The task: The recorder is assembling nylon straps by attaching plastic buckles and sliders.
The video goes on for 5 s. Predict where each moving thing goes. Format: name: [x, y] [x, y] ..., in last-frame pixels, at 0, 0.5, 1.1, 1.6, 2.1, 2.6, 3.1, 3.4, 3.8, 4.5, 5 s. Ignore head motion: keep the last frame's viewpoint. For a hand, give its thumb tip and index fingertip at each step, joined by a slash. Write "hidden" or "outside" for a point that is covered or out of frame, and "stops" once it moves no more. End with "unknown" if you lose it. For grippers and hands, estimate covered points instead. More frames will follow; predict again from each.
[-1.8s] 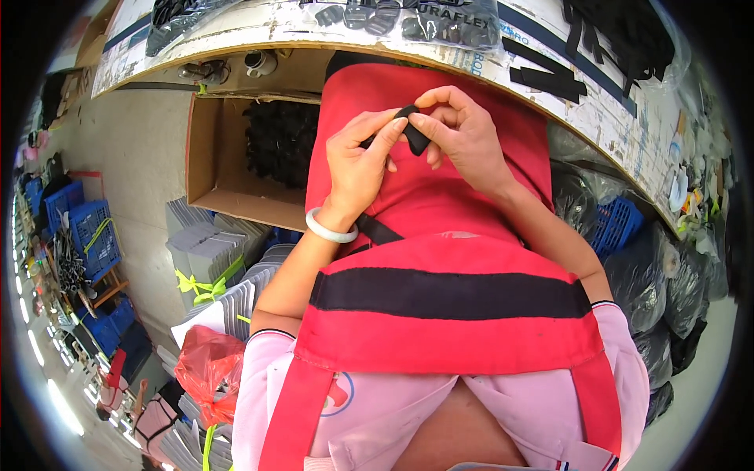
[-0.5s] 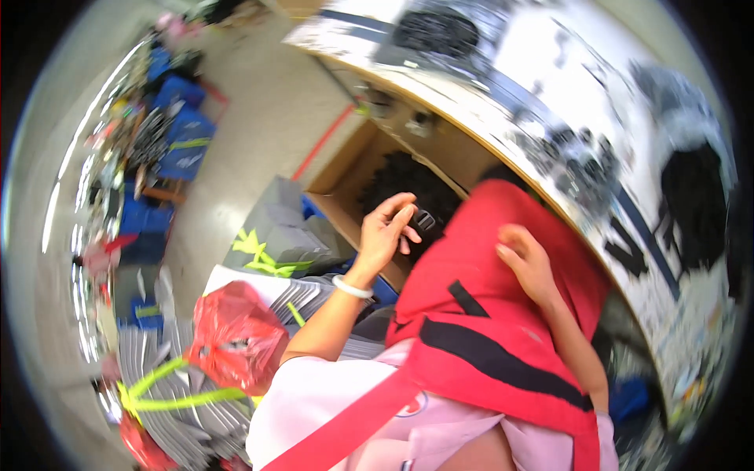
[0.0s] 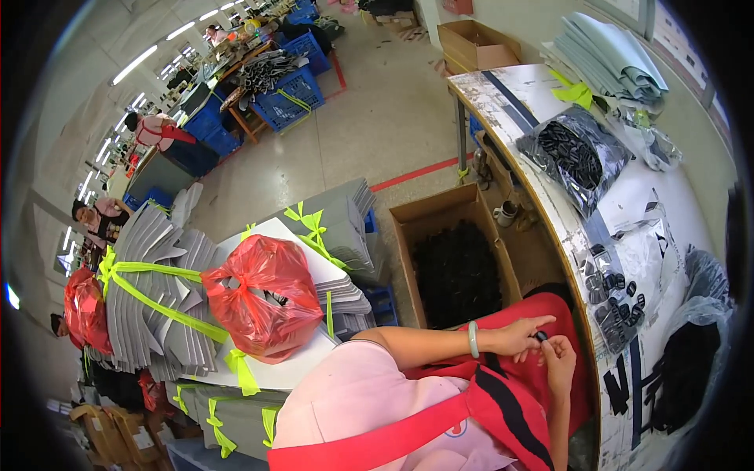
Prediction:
black nylon strap: [614, 394] [614, 394] [614, 394] [614, 387] [601, 375] [581, 356] [578, 362] [577, 363] [568, 355] stops
black plastic buckle: [540, 337] [547, 344] [552, 349] [556, 358] [562, 363] [576, 325] [577, 326] [574, 331] [566, 333] [568, 339] [561, 349]
left hand: [536, 343]/[551, 317] [540, 351]/[549, 341] [554, 352]/[553, 350] [551, 361]/[556, 361] [557, 363]/[556, 366] [569, 327]/[572, 327] [566, 332]/[571, 327] [561, 337]/[566, 334] [562, 327]/[561, 336] [560, 339]/[567, 334] [554, 348]/[562, 348]
right hand: [546, 343]/[545, 343] [548, 348]/[546, 351] [618, 387]/[623, 383] [609, 403]/[619, 395] [658, 392]/[661, 388] [576, 339]/[569, 344] [581, 339]/[573, 344] [582, 338]/[573, 339] [573, 340]/[571, 336] [568, 346]/[562, 352] [568, 353]/[560, 355]

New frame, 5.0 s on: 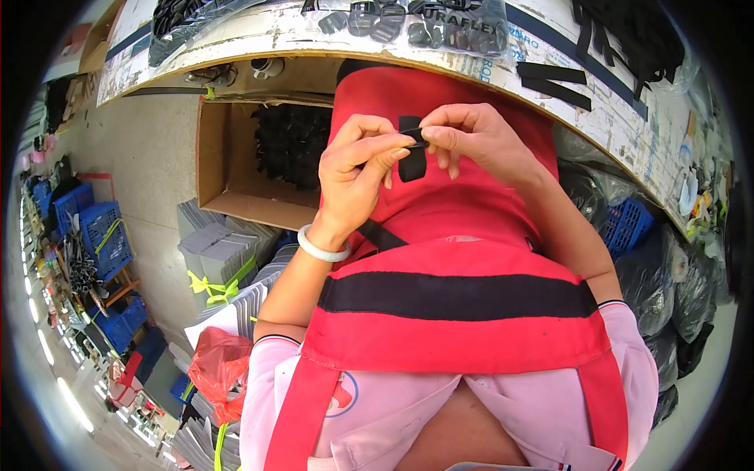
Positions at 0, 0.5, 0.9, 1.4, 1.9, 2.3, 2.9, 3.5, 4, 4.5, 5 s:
black nylon strap: [411, 153] [403, 138] hidden hidden hidden hidden hidden hidden hidden hidden hidden
black nylon strap: [551, 73] [551, 73] [557, 70] [553, 78] [461, 162] [454, 163] [411, 133] [410, 149] [409, 168] [404, 174] hidden
black plastic buckle: [412, 138] [406, 166] hidden hidden hidden hidden hidden hidden hidden hidden hidden
black plastic buckle: hidden hidden [254, 200] [396, 126] [404, 117] [406, 116] [406, 122] [400, 120] [412, 146] [407, 152] hidden
left hand: [402, 150]/[410, 140] [385, 168]/[392, 162] [249, 181]/[248, 171] [401, 128]/[405, 102] [410, 132]/[418, 126] [410, 133]/[412, 121] [399, 126]/[406, 119] [394, 129]/[394, 115] [400, 158]/[406, 145] [395, 168]/[401, 158] [289, 122]/[271, 96]
right hand: [427, 133]/[423, 141] [410, 122]/[411, 107] [526, 92]/[529, 79] [548, 61]/[553, 57] [438, 122]/[440, 131] [424, 118]/[422, 128] [423, 130]/[422, 121] [419, 144]/[431, 159] [425, 135]/[422, 142] [414, 138]/[419, 133] [385, 176]/[382, 169]

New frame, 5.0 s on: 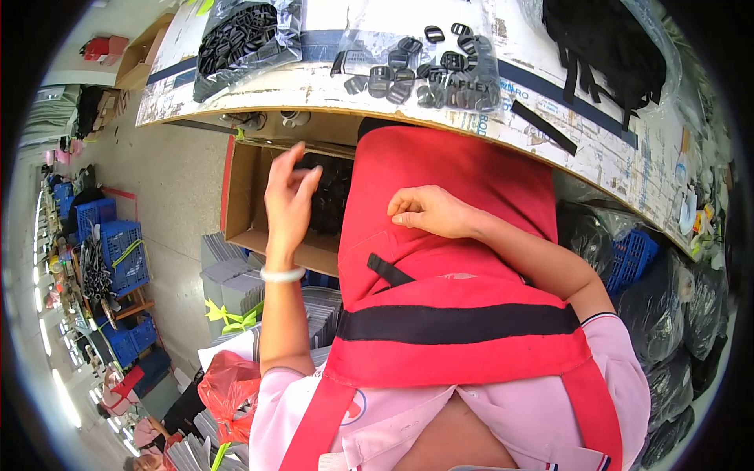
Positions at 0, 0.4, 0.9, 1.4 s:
clear Duraflex bag of buckles: [422, 57] [440, 45] [431, 30] [431, 30]
left hand: [315, 172]/[301, 147] [352, 50]/[351, 47] [423, 57]/[393, 14] [484, 76]/[481, 57]
right hand: [397, 222]/[394, 215] [403, 217]/[401, 214] [401, 215]/[398, 214] [414, 205]/[410, 203]

